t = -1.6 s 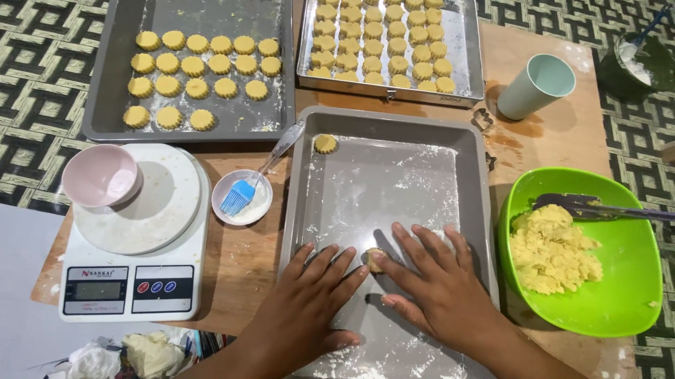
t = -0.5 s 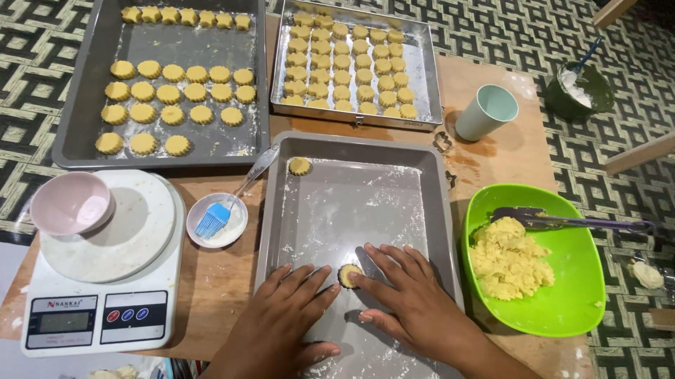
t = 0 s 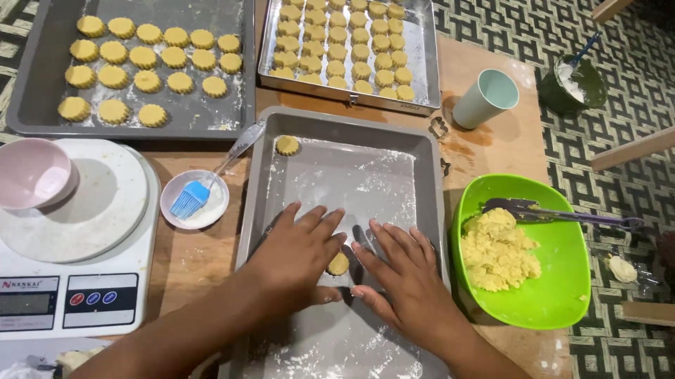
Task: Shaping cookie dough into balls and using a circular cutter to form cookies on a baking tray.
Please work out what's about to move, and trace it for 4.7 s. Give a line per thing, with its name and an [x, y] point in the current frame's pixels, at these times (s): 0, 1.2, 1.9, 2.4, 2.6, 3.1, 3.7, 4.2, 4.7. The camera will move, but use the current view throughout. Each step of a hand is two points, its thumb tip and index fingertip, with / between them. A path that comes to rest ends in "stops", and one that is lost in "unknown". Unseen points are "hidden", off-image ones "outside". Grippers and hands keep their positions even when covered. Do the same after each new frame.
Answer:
blue pastry brush with clear handle: [217, 172] [217, 172] [217, 172] [218, 176] [240, 167] [338, 179] [430, 183] [393, 194] [390, 198]
small bowl of flour: [194, 200] [194, 200] [194, 200] [195, 194] [200, 189] [297, 165] [216, 197] [200, 197] [195, 207]
left hand: [340, 298]/[341, 235] [333, 278]/[335, 248] [225, 225]/[176, 166] [214, 228]/[170, 163] [237, 220]/[176, 153] [316, 206]/[274, 133] [241, 233]/[180, 169] [218, 227]/[163, 172] [232, 230]/[173, 180]
right hand: [356, 289]/[354, 250] [350, 305]/[347, 246] [292, 217]/[282, 185] [237, 157]/[242, 162] [253, 166]/[279, 158] [355, 177]/[358, 198] [450, 187]/[452, 184] [427, 213]/[404, 191] [419, 218]/[402, 193]

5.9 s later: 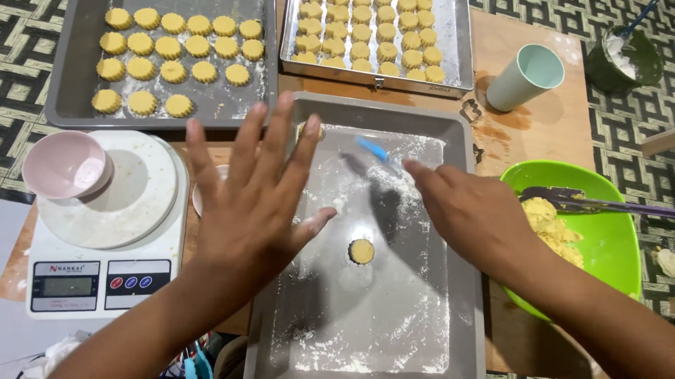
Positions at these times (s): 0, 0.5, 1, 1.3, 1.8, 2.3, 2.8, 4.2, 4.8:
blue pastry brush with clear handle: [399, 169] [325, 137] [253, 179] [261, 178] stops
left hand: [337, 211]/[313, 114] [216, 277]/[204, 260] [232, 278]/[223, 263] [255, 279]/[247, 261] [347, 268]/[336, 228] [349, 266]/[354, 237] [342, 265]/[353, 237] [338, 268]/[352, 236] [353, 261]/[352, 239]
right hand: [423, 192]/[410, 162] [347, 146]/[350, 145] [259, 178]/[260, 143] [325, 210]/[309, 179] [365, 303]/[360, 239] [363, 305]/[357, 245] stops

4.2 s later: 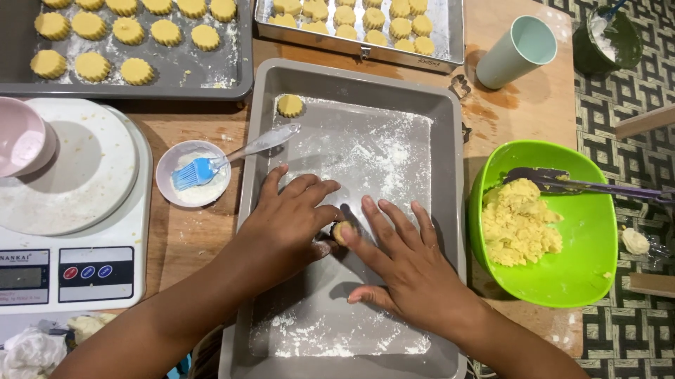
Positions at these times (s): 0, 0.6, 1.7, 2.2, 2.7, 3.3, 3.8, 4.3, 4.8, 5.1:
fluted round cookie cutter filled with dough: [341, 233] [344, 229] [345, 230] [345, 229] [347, 222] [350, 213] [333, 210] [327, 203] [339, 224] [328, 229]
left hand: [319, 251]/[335, 218] [335, 244]/[335, 221] [336, 245]/[332, 215] [334, 244]/[333, 214] [316, 200]/[320, 189] [318, 206]/[321, 193] [337, 235]/[334, 189] [332, 221]/[325, 183] [330, 246]/[343, 207] [331, 259]/[337, 180]
right hand: [349, 297]/[343, 232] [347, 293]/[341, 229] [347, 296]/[340, 232] [348, 289]/[341, 229] [339, 250]/[336, 222] [362, 223]/[353, 189] [378, 174]/[352, 157] [322, 308]/[328, 233] [375, 257]/[385, 225] [359, 265]/[368, 203]

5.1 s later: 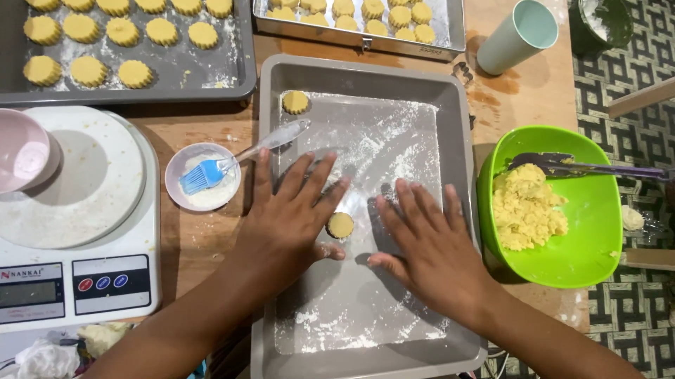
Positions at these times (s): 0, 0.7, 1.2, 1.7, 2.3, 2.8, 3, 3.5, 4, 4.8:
left hand: [344, 256]/[347, 177] [324, 266]/[325, 213] [323, 265]/[323, 209] [325, 261]/[325, 207] [325, 261]/[327, 208] [322, 261]/[326, 207] [324, 261]/[325, 207] [324, 260]/[326, 207] [324, 261]/[325, 207] [319, 256]/[325, 203]
right hand: [372, 261]/[378, 199] [343, 281]/[335, 216] [342, 287]/[335, 223] [343, 282]/[336, 217] [345, 280]/[336, 211] [346, 267]/[347, 197] [346, 284]/[343, 214] [351, 279]/[352, 206] [348, 272]/[345, 203] [330, 244]/[338, 215]

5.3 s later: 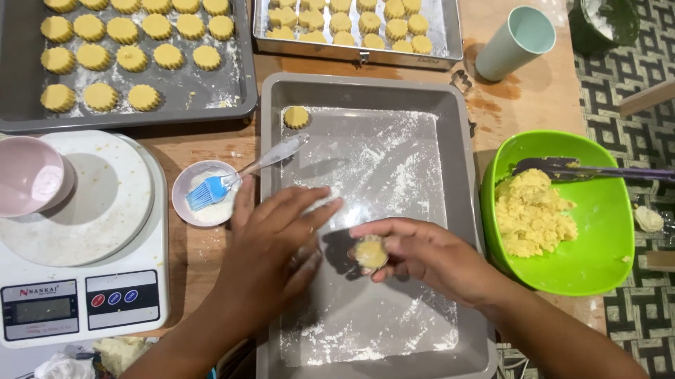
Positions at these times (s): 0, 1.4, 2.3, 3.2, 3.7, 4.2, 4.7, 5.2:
fluted round cookie cutter filled with dough: [369, 254] [375, 230] [386, 243] [392, 256] [392, 258] [389, 264] [391, 271] [393, 277]
left hand: [323, 253]/[339, 203] [376, 254]/[376, 213] [388, 261]/[396, 223] [390, 272]/[404, 235] [390, 274]/[404, 238] [399, 287]/[404, 241] [395, 288]/[406, 256] [394, 312]/[413, 236]
right hand: [384, 244]/[353, 236] [390, 304]/[373, 234] [440, 230]/[399, 187] [456, 234]/[390, 194] [457, 236]/[388, 196] [459, 240]/[382, 201] [461, 242]/[383, 206] [444, 251]/[379, 209]

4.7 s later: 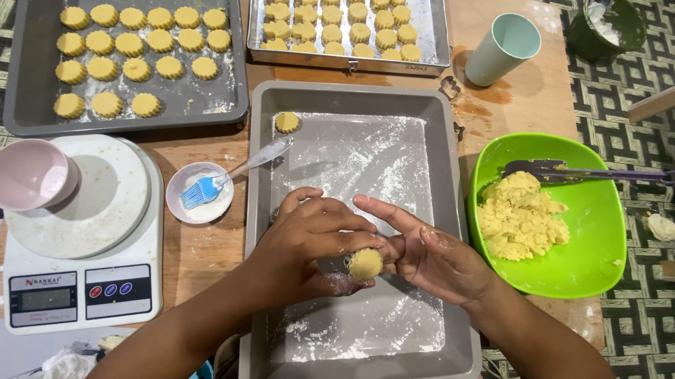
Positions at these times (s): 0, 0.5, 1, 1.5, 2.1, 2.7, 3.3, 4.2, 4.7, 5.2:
fluted round cookie cutter filled with dough: [364, 263] [366, 269] [367, 247] [370, 255] [372, 259] [372, 264] [375, 271] [364, 254] [366, 263] [368, 272]
left hand: [368, 280]/[377, 249] [367, 304]/[385, 229] [369, 268]/[370, 229] [370, 276]/[379, 234] [372, 277]/[381, 240] [371, 283]/[381, 244] [370, 292]/[386, 252] [368, 277]/[373, 237] [370, 284]/[376, 243] [367, 290]/[384, 255]
right hand: [425, 233]/[361, 203] [409, 242]/[357, 205] [417, 242]/[366, 189] [419, 242]/[364, 192] [420, 236]/[367, 193] [421, 234]/[365, 196] [431, 238]/[365, 200] [422, 235]/[364, 194] [417, 234]/[361, 198] [425, 241]/[362, 206]

